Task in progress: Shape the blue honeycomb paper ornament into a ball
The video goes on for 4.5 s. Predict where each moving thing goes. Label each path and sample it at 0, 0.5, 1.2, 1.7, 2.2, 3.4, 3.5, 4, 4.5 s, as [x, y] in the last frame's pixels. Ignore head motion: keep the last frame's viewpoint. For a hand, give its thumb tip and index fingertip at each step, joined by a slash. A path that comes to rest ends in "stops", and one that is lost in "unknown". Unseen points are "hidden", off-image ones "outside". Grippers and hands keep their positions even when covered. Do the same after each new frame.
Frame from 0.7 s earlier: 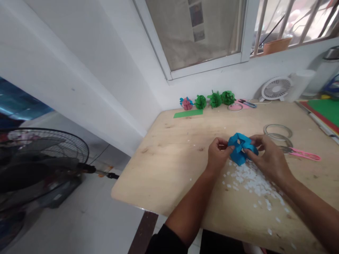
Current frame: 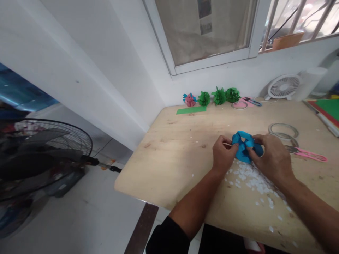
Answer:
left hand: [240, 144]/[231, 145] [239, 145]/[231, 146] [237, 144]/[232, 146] [239, 141]/[233, 146] [236, 142]/[234, 145] [236, 141]/[234, 145] [236, 140]/[234, 145] [235, 141]/[235, 145] [239, 141]/[238, 145]
right hand: [249, 146]/[250, 140] [246, 148]/[247, 142] [250, 147]/[249, 143] [249, 146]/[250, 143] [249, 146]/[249, 149] [247, 147]/[247, 151] [246, 148]/[247, 151] [246, 148]/[246, 152] [245, 148]/[247, 155]

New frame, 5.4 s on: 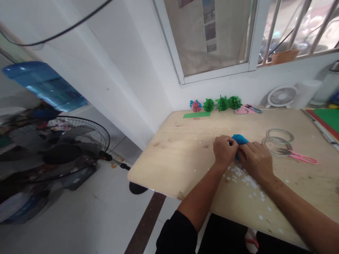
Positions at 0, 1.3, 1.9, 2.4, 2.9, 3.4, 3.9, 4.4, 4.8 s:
blue honeycomb paper ornament: [240, 143] [242, 145] [242, 146] [244, 148] [245, 146] [245, 146] [244, 146] [245, 148] [247, 147]
left hand: [233, 143]/[236, 145] [240, 145]/[240, 145] [238, 145]/[240, 145] [240, 145]/[242, 146] [241, 145]/[242, 146] [242, 146]/[242, 146] [240, 145]/[242, 146] [241, 144]/[243, 147] [242, 146]/[244, 147]
right hand: [238, 148]/[241, 155] [244, 140]/[246, 139] [245, 140]/[246, 138] [243, 142]/[241, 144] [246, 141]/[246, 138] [244, 140]/[246, 138] [244, 140]/[242, 139] [241, 142]/[241, 144] [245, 148]/[241, 144]

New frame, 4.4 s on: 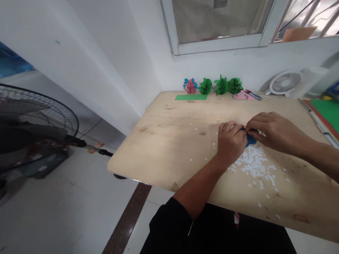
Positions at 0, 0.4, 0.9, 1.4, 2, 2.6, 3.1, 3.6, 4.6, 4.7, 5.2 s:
left hand: [245, 134]/[246, 136] [246, 136]/[248, 137] [247, 137]/[248, 137] [247, 137]/[248, 137] [246, 136]/[247, 136] [246, 136]/[246, 137] [245, 136]/[247, 137] [246, 138]/[248, 138] [248, 141]/[248, 136] [248, 140]/[249, 137] [245, 138]/[249, 140]
right hand: [248, 132]/[246, 134] [251, 138]/[246, 133] [253, 136]/[244, 130] [254, 137]/[242, 131] [252, 137]/[242, 129] [252, 135]/[245, 127] [254, 136]/[244, 127] [252, 135]/[241, 131] [259, 133]/[250, 127] [260, 132]/[252, 126] [257, 132]/[249, 124]

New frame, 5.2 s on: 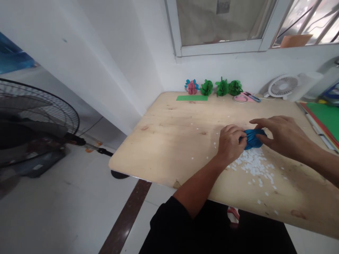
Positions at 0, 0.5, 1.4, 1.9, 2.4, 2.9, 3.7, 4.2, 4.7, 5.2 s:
blue honeycomb paper ornament: [253, 138] [247, 130] [246, 129] [245, 128] [247, 128] [248, 130] [248, 129] [247, 129] [249, 128] [246, 128]
left hand: [245, 137]/[248, 139] [237, 132]/[240, 131] [237, 129]/[237, 129] [238, 127]/[235, 130] [240, 127]/[236, 130] [241, 129]/[237, 131] [241, 128]/[237, 131] [241, 128]/[237, 131] [242, 128]/[238, 131] [238, 128]/[235, 130]
right hand: [257, 132]/[249, 124] [258, 126]/[258, 114] [252, 138]/[254, 125] [246, 140]/[251, 123] [246, 140]/[257, 122] [254, 138]/[257, 124] [247, 142]/[260, 123] [249, 141]/[259, 124] [254, 139]/[260, 128] [267, 134]/[269, 124]

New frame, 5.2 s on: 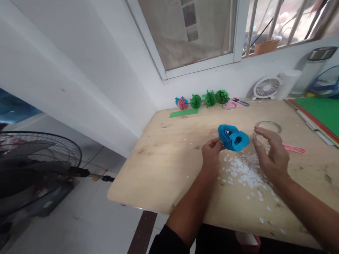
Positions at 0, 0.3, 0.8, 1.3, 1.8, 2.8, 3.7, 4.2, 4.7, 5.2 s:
blue honeycomb paper ornament: [233, 138] [229, 137] [232, 139] [239, 143] [239, 156] [247, 170] [243, 174] [244, 174] [241, 172] [239, 172]
left hand: [225, 139]/[224, 141] [221, 139]/[220, 141] [226, 140]/[223, 142] [231, 142]/[228, 143] [231, 148]/[225, 149] [237, 160]/[234, 159] [234, 158]/[229, 161] [235, 159]/[230, 162] [233, 157]/[226, 161] [231, 156]/[224, 159]
right hand: [254, 142]/[254, 131] [271, 130]/[267, 130] [273, 135]/[270, 137] [256, 146]/[244, 141] [257, 167]/[246, 149] [259, 166]/[244, 149] [253, 165]/[241, 159] [253, 162]/[246, 166] stops

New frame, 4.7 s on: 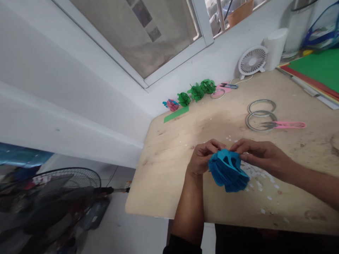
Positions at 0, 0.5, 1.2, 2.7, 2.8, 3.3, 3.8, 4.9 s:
blue honeycomb paper ornament: [228, 170] [227, 169] [226, 171] [224, 162] [224, 161] [228, 164] [229, 170] [228, 177]
left hand: [216, 156]/[215, 159] [214, 155]/[214, 157] [218, 156]/[217, 158] [219, 151]/[217, 150] [219, 151]/[216, 149] [220, 152]/[217, 152] [220, 157]/[220, 157] [216, 163]/[217, 163]
right hand: [238, 158]/[235, 161] [238, 157]/[235, 160] [236, 160]/[232, 158] [236, 161]/[225, 148] [236, 166]/[224, 145] [238, 160]/[227, 144] [236, 162]/[224, 151] [237, 169]/[225, 159]

